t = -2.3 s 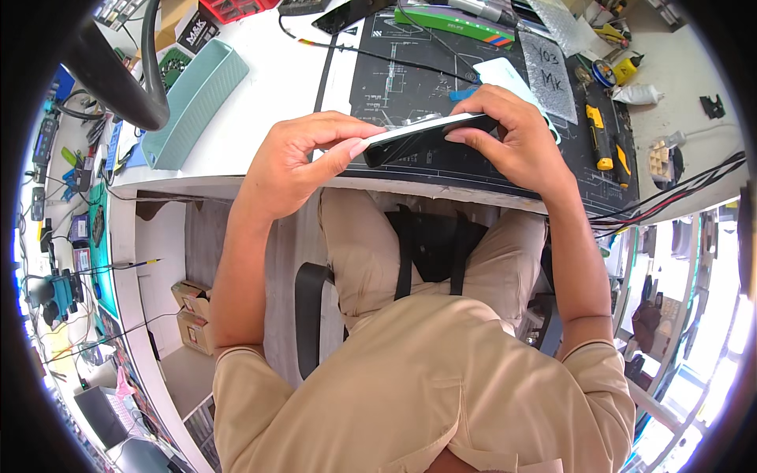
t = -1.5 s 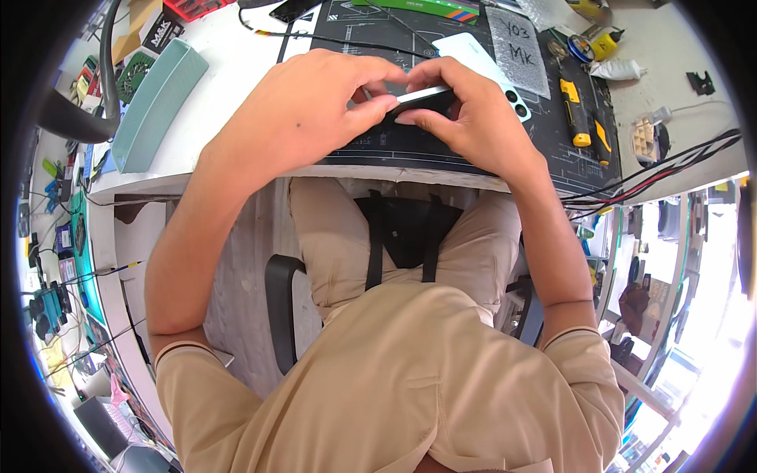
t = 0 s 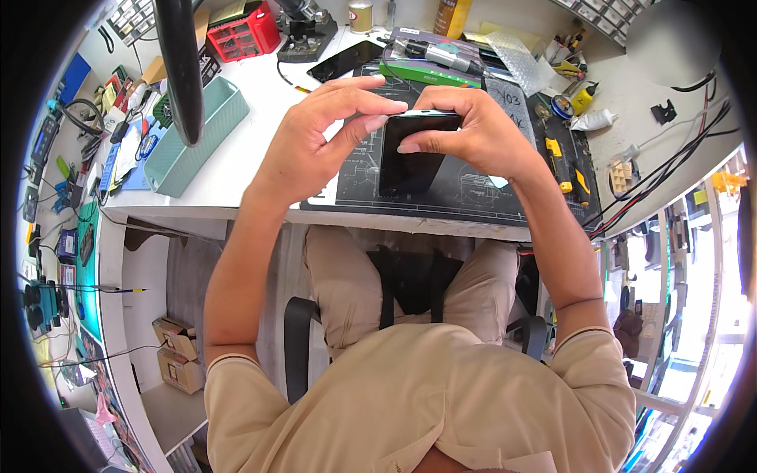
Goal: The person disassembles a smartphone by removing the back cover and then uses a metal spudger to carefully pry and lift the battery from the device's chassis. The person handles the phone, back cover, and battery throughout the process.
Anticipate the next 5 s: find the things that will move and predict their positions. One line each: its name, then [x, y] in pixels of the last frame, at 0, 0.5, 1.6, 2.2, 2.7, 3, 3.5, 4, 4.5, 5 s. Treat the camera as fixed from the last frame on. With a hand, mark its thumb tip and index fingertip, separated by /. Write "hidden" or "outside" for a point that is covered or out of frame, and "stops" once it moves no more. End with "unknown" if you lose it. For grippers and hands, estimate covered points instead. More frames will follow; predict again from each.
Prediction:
smartphone body with battery: [416, 151] [416, 162] [435, 154] [422, 162] [389, 160] [391, 160] [388, 164] [376, 165] stops
grey phone mid-frame: [419, 118] [423, 138] [448, 136] [423, 162] [389, 158] [392, 157] [430, 125] [434, 130] [441, 133] [398, 120]
left hand: [375, 121]/[396, 109] [407, 132]/[402, 117] [449, 130]/[423, 128] [349, 138]/[430, 149] [337, 136]/[403, 121] [337, 135]/[399, 114] [339, 136]/[396, 115] [329, 139]/[380, 115] [327, 142]/[379, 118] [329, 145]/[380, 121]
right hand: [407, 152]/[408, 134] [394, 169]/[397, 147] [428, 161]/[436, 101] [429, 172]/[425, 153] [410, 232]/[403, 193] [410, 234]/[404, 202] [439, 202]/[441, 171] [443, 204]/[443, 174] [437, 214]/[432, 184] [442, 243]/[432, 218]

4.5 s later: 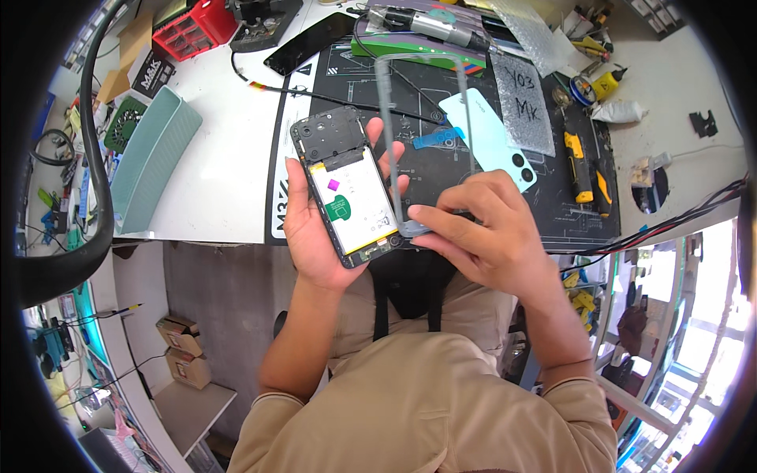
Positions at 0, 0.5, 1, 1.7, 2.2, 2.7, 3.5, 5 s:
smartphone body with battery: [348, 187] [347, 185] [338, 194] [300, 212] [358, 209] [357, 215] [317, 226] [374, 213]
grey phone mid-frame: [431, 144] [364, 139] [383, 94] [253, 141] stops
black motherboard cover plate: [330, 135] [337, 134] [323, 143] [270, 158] [331, 145] [341, 118] [284, 122] [284, 122]
left hand: [285, 160]/[349, 118] [287, 163]/[350, 122] [277, 174]/[336, 130] [229, 189]/[299, 141] [290, 170]/[371, 149] [283, 174]/[372, 139] [230, 201]/[325, 144] [283, 151]/[409, 132]
right hand: [426, 244]/[418, 213] [428, 302]/[415, 274] [431, 201]/[409, 171] [341, 179]/[309, 145] [377, 165]/[365, 153] [390, 127]/[379, 108] [292, 78]/[303, 64] [396, 237]/[384, 227]

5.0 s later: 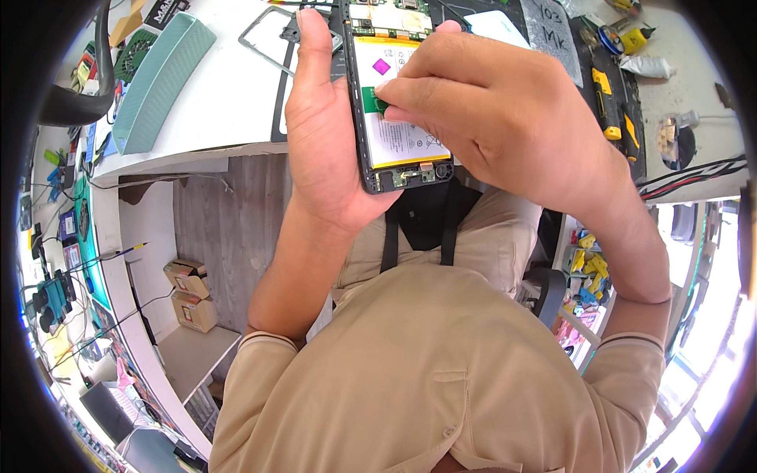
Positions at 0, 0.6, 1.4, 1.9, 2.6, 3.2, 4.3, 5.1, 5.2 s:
smartphone body with battery: [394, 89] [399, 85] [393, 84] [391, 78] [376, 58] [403, 69] [380, 48] [386, 47] [392, 53]
left hand: [301, 24]/[434, 11] [277, 22]/outside [285, 11]/[430, 2] [281, 5]/outside [214, 90]/outside [321, 27]/[429, 19] [275, 5]/outside outside outside
right hand: [417, 114]/[404, 96] [437, 115]/[412, 86] [424, 124]/[425, 107] [460, 144]/[409, 117] [486, 79]/[457, 71] outside [452, 94]/[435, 73] [454, 105]/[433, 77] [459, 104]/[436, 75]

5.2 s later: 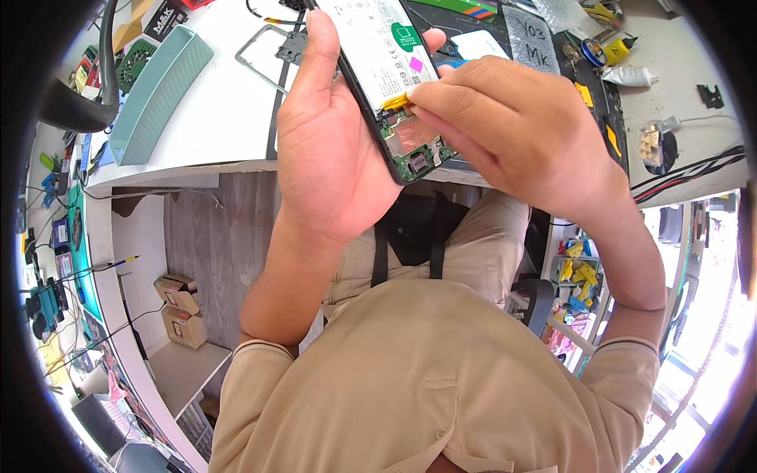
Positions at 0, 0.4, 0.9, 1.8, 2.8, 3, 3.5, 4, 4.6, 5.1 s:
smartphone body with battery: [383, 77] [403, 74] [390, 69] [396, 71] [403, 69] [393, 73] [372, 69] [363, 102] [365, 89] [286, 68]
left hand: [300, 21]/outside [308, 5]/outside [303, 12]/outside [308, 9]/outside [302, 15]/outside [307, 25]/[423, 2] [275, 46]/[386, 1] [276, 90]/[387, 56] [323, 99]/[370, 56] [332, 142]/[351, 95]
right hand: [445, 124]/[424, 98] [456, 115]/[437, 92] [443, 115]/[434, 94] [443, 125]/[433, 101] [478, 121]/[472, 97] [473, 118]/[467, 97] [538, 56]/[519, 36] [415, 40]/[405, 21] [346, 43]/[354, 35] [311, 64]/[327, 49]

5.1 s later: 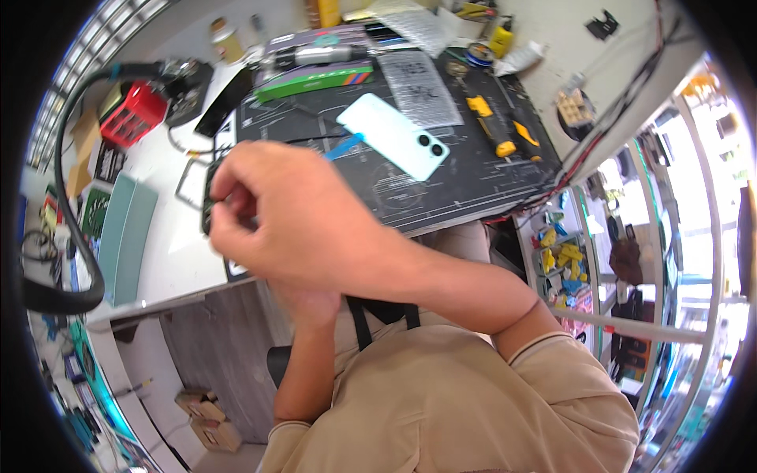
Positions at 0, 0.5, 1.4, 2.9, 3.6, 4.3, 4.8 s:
smartphone body with battery: [215, 207] [199, 207] [238, 225] [245, 219] [259, 200] [227, 222] [237, 210]
bubble wrap packet marked Y03 MK: [419, 89] [419, 89] [424, 66] [429, 116] stops
left hand: [269, 259]/[275, 208] [254, 274]/[256, 216] [190, 261]/[211, 191] [192, 247]/[219, 185] [204, 207]/[245, 154] [177, 237]/[204, 181] [189, 217]/[217, 166]
right hand: [223, 216]/[231, 195] [213, 223]/[211, 197] [458, 95]/[432, 72] [434, 107]/[453, 101] [430, 118]/[421, 110] [432, 27]/[428, 22] [535, 73]/[534, 80]

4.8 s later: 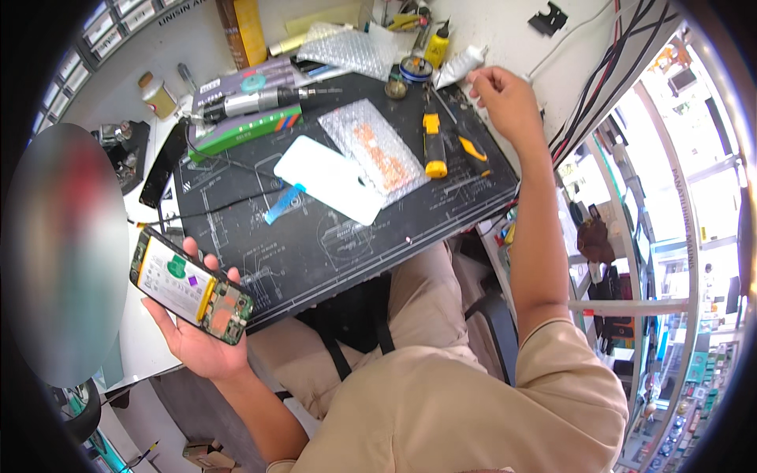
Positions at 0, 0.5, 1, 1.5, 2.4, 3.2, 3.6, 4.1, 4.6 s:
smartphone body with battery: [189, 286] [196, 294] [171, 337] [168, 296] [200, 279] [202, 273] [205, 270] [206, 272] [262, 284]
silver and black rotary tool: [251, 103] [251, 103] [251, 103] [227, 106] [228, 102] [244, 95] [271, 84] [247, 95] [225, 109]
metal spudger: hidden hidden hidden hidden hidden hidden hidden [289, 84] [283, 135]
left hand: [147, 302]/[160, 246] [151, 316]/[167, 255] [140, 365]/[139, 311] [134, 320]/[141, 263] [153, 291]/[181, 233] [156, 282]/[183, 227] [158, 282]/[188, 227] [156, 282]/[185, 228] [193, 287]/[247, 220]
right hand: [469, 76]/[469, 83] [344, 89]/[346, 85] [245, 168]/[242, 160] [241, 104]/[237, 97] [231, 116]/[219, 113] [231, 108]/[223, 104] [215, 101]/[220, 102] [267, 85]/[266, 101] [272, 58]/[248, 74]

